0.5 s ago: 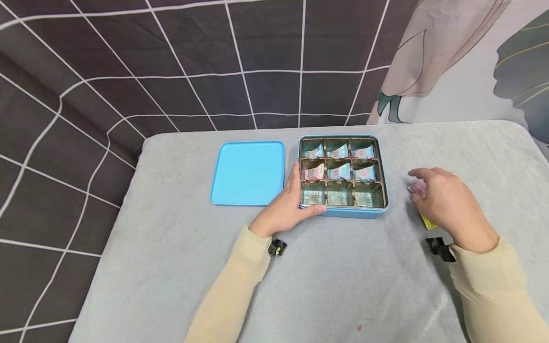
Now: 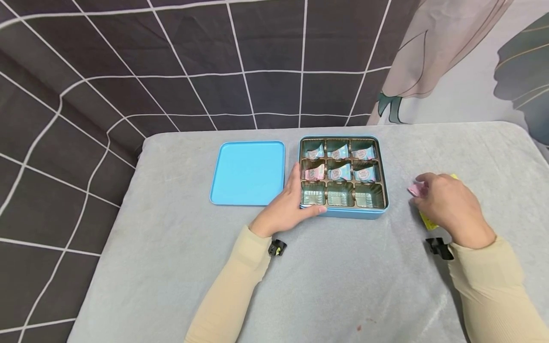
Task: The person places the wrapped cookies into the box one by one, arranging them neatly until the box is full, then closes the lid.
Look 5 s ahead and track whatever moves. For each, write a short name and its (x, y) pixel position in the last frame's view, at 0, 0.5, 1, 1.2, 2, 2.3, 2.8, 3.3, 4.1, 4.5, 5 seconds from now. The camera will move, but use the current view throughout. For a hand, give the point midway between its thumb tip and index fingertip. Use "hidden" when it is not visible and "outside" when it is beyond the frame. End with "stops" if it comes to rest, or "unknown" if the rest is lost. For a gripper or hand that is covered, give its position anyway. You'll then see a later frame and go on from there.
pink wrapped cookie: (422, 191) (421, 192) (420, 192) (419, 192) (417, 184) (413, 182) (403, 177) (403, 174) (401, 169) (401, 164) (387, 166)
right hand: (422, 190) (427, 195) (427, 193) (426, 193) (421, 187) (416, 183) (413, 172) (411, 172) (410, 170) (411, 165) (398, 166)

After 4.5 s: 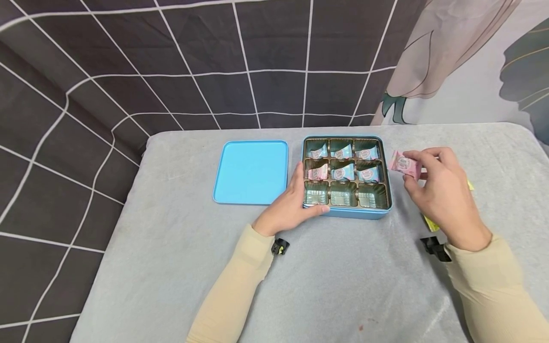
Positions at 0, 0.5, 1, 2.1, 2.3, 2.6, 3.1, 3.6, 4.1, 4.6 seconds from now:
pink wrapped cookie: (406, 165) (391, 166) (382, 170) (348, 177) (345, 179) (339, 181) (329, 185) (324, 189) (320, 192) (318, 193)
right hand: (415, 165) (402, 167) (391, 170) (357, 179) (352, 181) (345, 183) (334, 188) (329, 189) (325, 191) (321, 189)

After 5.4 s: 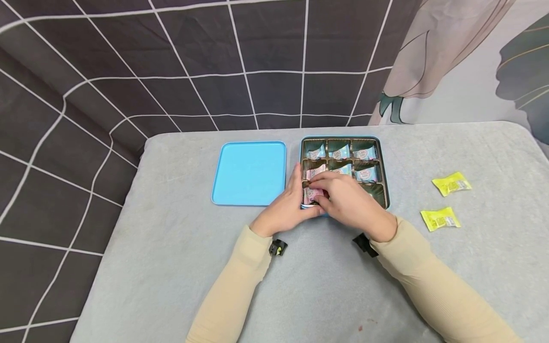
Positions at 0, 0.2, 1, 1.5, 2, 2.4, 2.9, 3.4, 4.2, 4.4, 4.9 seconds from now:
right hand: (316, 191) (316, 190) (318, 191) (318, 191) (318, 190) (318, 189) (325, 189) (339, 190) (367, 189) (373, 191) (390, 191)

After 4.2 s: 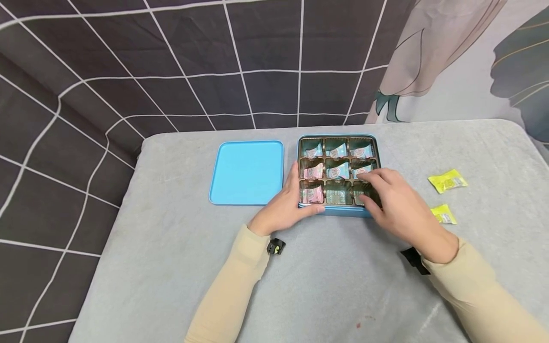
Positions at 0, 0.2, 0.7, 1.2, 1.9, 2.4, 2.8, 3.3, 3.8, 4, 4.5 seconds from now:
yellow wrapped cookie: (440, 215) (440, 215) (440, 215) (440, 215) (440, 215) (440, 215) (432, 215) (429, 215) (425, 214) (424, 213) (421, 210)
right hand: (364, 187) (370, 189) (386, 189) (416, 190) (432, 209) (440, 215) (434, 217) (430, 217) (424, 217) stops

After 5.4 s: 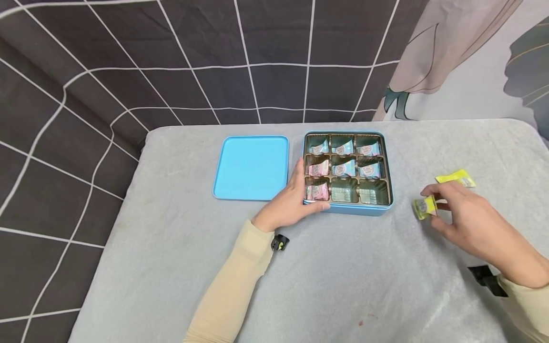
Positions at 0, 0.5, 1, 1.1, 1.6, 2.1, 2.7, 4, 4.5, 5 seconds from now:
yellow wrapped cookie: (426, 207) (430, 203) (430, 197) (429, 196) (425, 188) (412, 186) (390, 185) (362, 189) (355, 189) (350, 191)
right hand: (435, 210) (439, 207) (441, 200) (442, 198) (439, 191) (425, 189) (402, 187) (371, 191) (361, 192) (356, 195)

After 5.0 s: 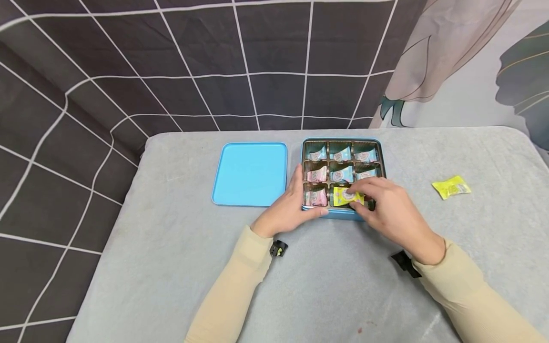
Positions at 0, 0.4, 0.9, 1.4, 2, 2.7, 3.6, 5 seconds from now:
right hand: (354, 200) (351, 199) (347, 199) (347, 198) (346, 196) (349, 192) (351, 192) (383, 189)

